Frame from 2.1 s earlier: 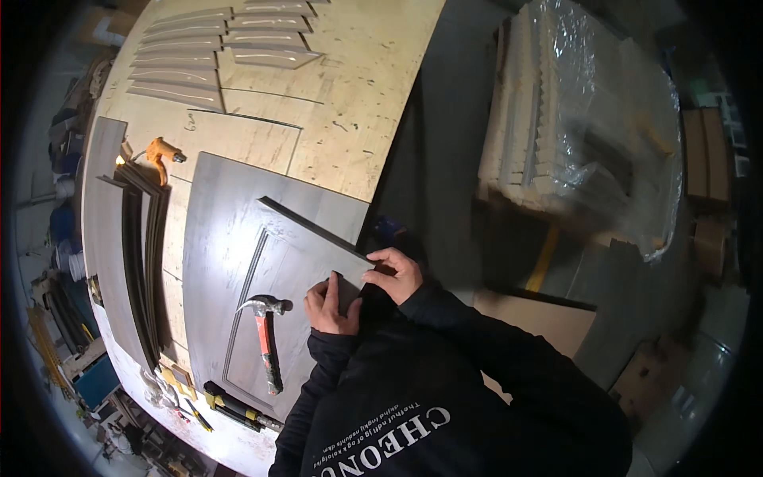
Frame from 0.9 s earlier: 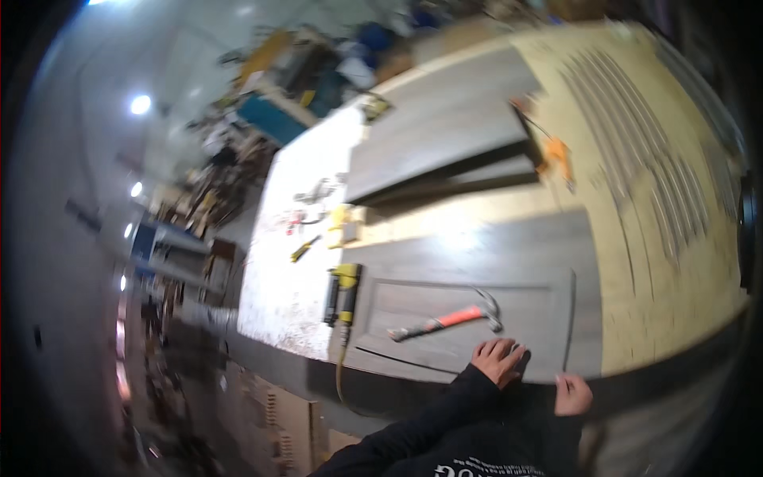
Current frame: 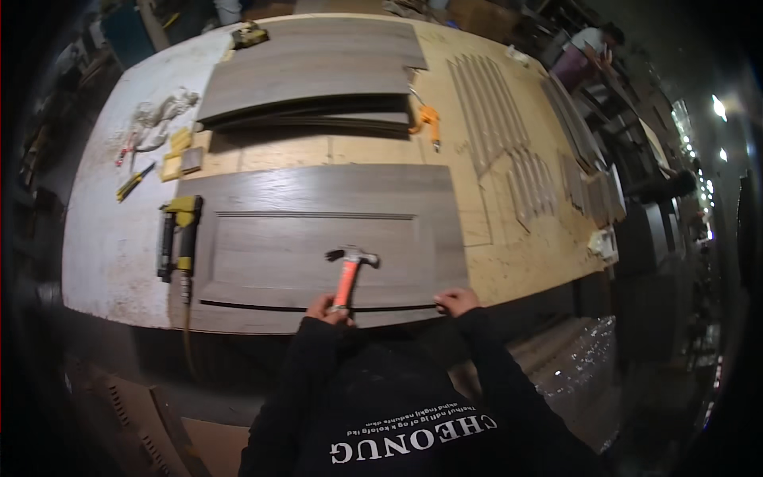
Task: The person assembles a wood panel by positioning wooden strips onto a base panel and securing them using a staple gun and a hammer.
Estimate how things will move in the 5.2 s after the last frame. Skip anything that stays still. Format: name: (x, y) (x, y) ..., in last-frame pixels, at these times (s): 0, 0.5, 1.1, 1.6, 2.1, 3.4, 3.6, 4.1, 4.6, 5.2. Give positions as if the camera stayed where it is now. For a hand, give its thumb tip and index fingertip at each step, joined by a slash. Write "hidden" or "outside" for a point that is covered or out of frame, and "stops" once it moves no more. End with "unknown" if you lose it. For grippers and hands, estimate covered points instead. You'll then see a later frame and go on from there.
gray framed wooden door panel: (316, 253) (316, 253) (316, 253) (324, 265) (308, 278) (312, 269) (313, 268) (306, 271) (329, 229) (324, 241)
claw hammer with orange handle: (347, 281) (394, 309) (397, 311) (324, 361) (346, 395) (409, 370) (409, 375) (363, 428) (195, 337) (125, 268)
left hand: (345, 307)/(341, 293) (393, 337)/(380, 312) (402, 343)/(384, 320) (345, 383)/(310, 373) (370, 394)/(355, 390) (418, 361)/(431, 356) (416, 369)/(429, 360) (364, 418)/(377, 413) (208, 338)/(204, 332) (165, 182)/(147, 156)
right hand: (437, 295)/(440, 301) (427, 301)/(429, 297) (427, 302)/(429, 299) (439, 307)/(412, 272) (412, 355)/(389, 332) (409, 329)/(390, 310) (411, 328)/(391, 309) (405, 327)/(379, 324) (441, 251)/(443, 233) (430, 263)/(437, 249)

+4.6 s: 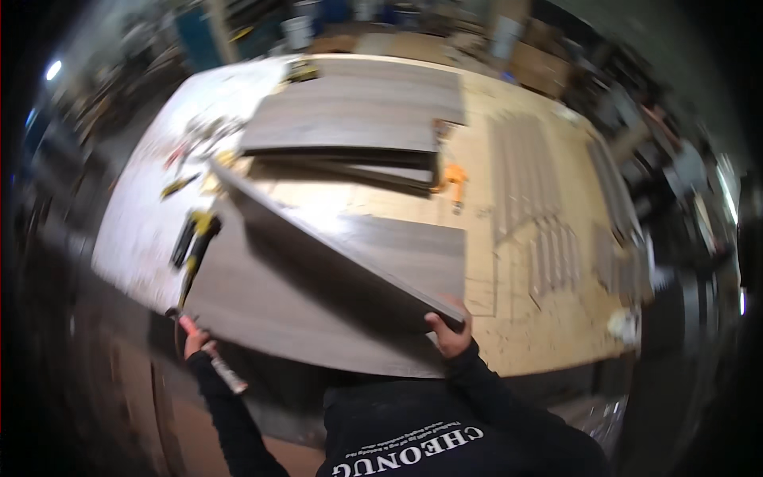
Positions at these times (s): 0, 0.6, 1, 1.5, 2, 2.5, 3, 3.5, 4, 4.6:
gray framed wooden door panel: (328, 272) (322, 282) (321, 279) (336, 282) (321, 268) (325, 274) (330, 276) (373, 211) (315, 305) (339, 285)
claw hammer with orange handle: (193, 332) (152, 260) stops
left hand: (207, 336)/(206, 330) (193, 195)/(181, 169) (281, 247)/(285, 225) (294, 257)/(289, 235) (288, 247)/(280, 225) (293, 257)/(284, 232) (280, 251)/(287, 235) (316, 270)/(293, 251) (379, 350)/(408, 315) (326, 339)/(335, 309)
right hand: (428, 316)/(435, 298) (410, 326)/(422, 313) (425, 316)/(421, 317) (452, 317)/(455, 311) (441, 320)/(449, 306) (443, 324)/(457, 320) (445, 321)/(462, 317) (338, 69)/outside (620, 384)/(650, 353) (435, 396)/(466, 379)

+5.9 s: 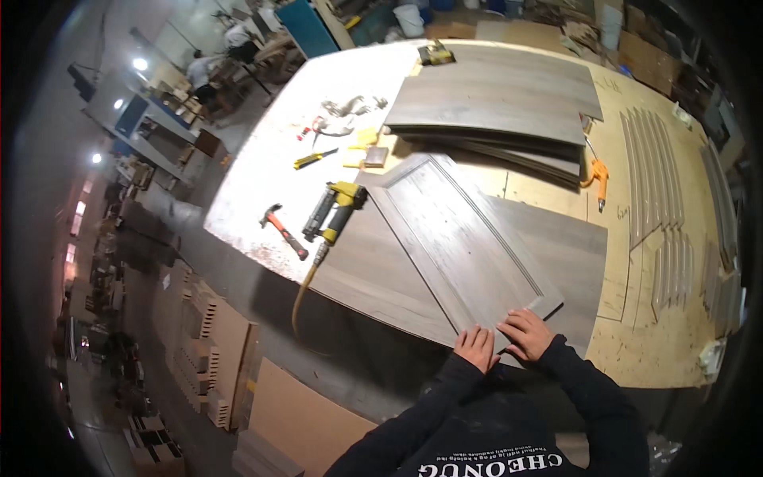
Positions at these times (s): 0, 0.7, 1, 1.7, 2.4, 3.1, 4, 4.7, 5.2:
gray framed wooden door panel: (459, 244) (458, 252) (457, 255) (458, 264) (468, 255) (463, 245) (477, 259) (458, 254) (457, 255)
claw hammer with orange handle: (283, 230) (283, 230) (283, 230) (283, 230) (283, 230) (283, 230) (292, 249) (448, 331) (445, 329)
left hand: (496, 356)/(490, 329) (491, 361)/(483, 338) (491, 367)/(485, 342) (485, 372)/(477, 351) (377, 457)/(350, 452) (135, 463)/(93, 421) (296, 267)/(298, 262) (446, 336)/(445, 344) (441, 334)/(436, 342)
right hand: (507, 348)/(502, 323) (504, 357)/(495, 336) (503, 359)/(495, 338) (496, 367)/(489, 344) (505, 352)/(501, 331) (514, 336)/(515, 326) (507, 353)/(538, 339) (493, 352)/(496, 325) (486, 354)/(487, 327)

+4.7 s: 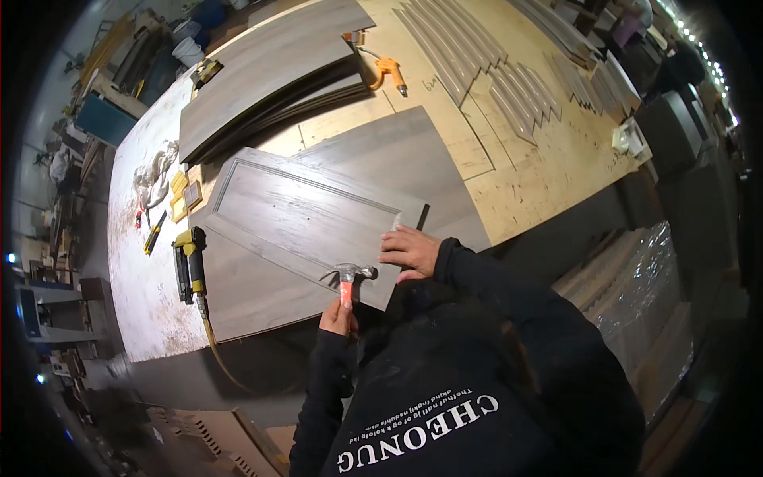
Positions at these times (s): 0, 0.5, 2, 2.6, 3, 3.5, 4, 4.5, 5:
gray framed wooden door panel: (304, 224) (304, 225) (304, 237) (272, 239) (194, 282) (216, 375) (238, 354) (369, 242) (413, 252)
claw hammer with orange handle: (346, 293) (340, 294) (350, 358) (171, 327) (169, 306) stops
left hand: (350, 298)/(357, 305) (343, 300)/(347, 310) (355, 359)/(368, 362) (176, 314)/(169, 314) (257, 412)/(200, 344) (182, 380)/(138, 339) (197, 370)/(159, 329) (347, 248)/(322, 231) (379, 247)/(358, 229)
right hand: (400, 282)/(383, 258) (396, 289)/(378, 266) (389, 310)/(375, 283) (360, 282)/(331, 277) (253, 312)/(211, 312) (187, 332)/(138, 365) (195, 320)/(151, 302) (501, 199)/(494, 176) (520, 222)/(506, 198)

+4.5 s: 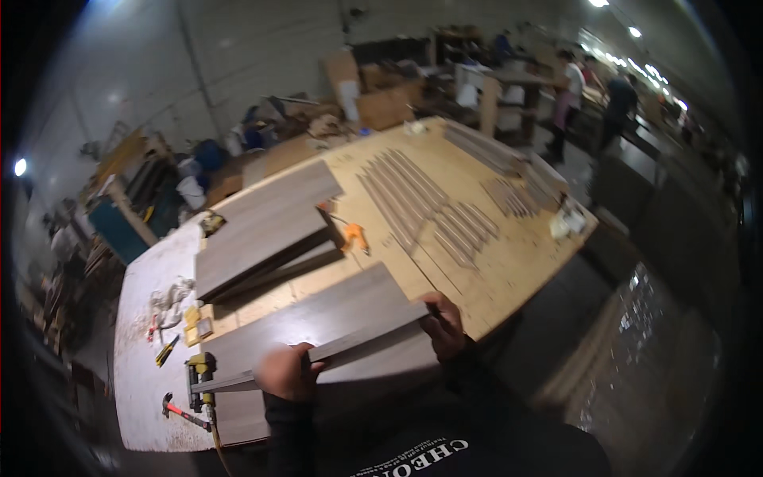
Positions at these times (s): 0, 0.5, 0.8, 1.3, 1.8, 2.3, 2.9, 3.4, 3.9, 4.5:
gray framed wooden door panel: (340, 355) (373, 361) (347, 355) (314, 368) (318, 373) (350, 364) (367, 360) (366, 359) (328, 359) (332, 366)
yellow and black pneumatic staple gun: (202, 379) (202, 379) (202, 379) (202, 379) (182, 375) (340, 326) (395, 304) (399, 301) (295, 325) (185, 396)
left hand: (328, 362)/(310, 350) (352, 363)/(336, 352) (351, 355)/(336, 341) (203, 407)/(197, 405) (196, 395)/(193, 392) (319, 351)/(318, 337) (373, 334)/(371, 328) (373, 333)/(371, 325) (286, 360)/(283, 355) (212, 387)/(201, 375)
right hand: (423, 316)/(419, 302) (446, 328)/(437, 315) (432, 317)/(429, 311) (436, 318)/(433, 311) (419, 324)/(422, 321) (415, 334)/(417, 337) (408, 337)/(411, 342) (407, 338)/(411, 343) (407, 370)/(417, 356) (438, 375)/(447, 360)

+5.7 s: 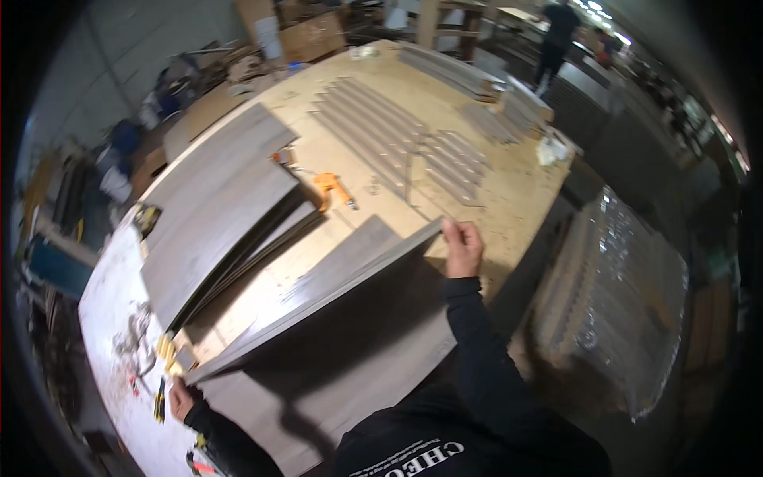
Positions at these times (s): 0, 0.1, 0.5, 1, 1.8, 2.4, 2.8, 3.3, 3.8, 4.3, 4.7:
gray framed wooden door panel: (334, 322) (324, 324) (316, 317) (325, 343) (329, 348) (335, 343) (340, 350) (340, 350) (314, 374) (321, 341) (317, 338)
left hand: (167, 382)/(176, 382) (166, 379)/(179, 381) (214, 369)/(212, 370) (212, 393)/(201, 386) (256, 405)/(243, 405) (240, 366)/(227, 364) (255, 381)/(244, 386) (294, 436)/(280, 435) (228, 438)/(221, 439) (192, 420)/(197, 420) (183, 404)/(190, 397)
right hand: (448, 222)/(447, 226) (446, 218)/(445, 220) (424, 243)/(435, 226) (431, 283)/(440, 266) (416, 304)/(428, 286) (397, 270)/(407, 255) (410, 270)/(426, 260) (456, 315)/(468, 300) (472, 268)/(475, 249) (435, 232)/(438, 235) (431, 229)/(409, 232)

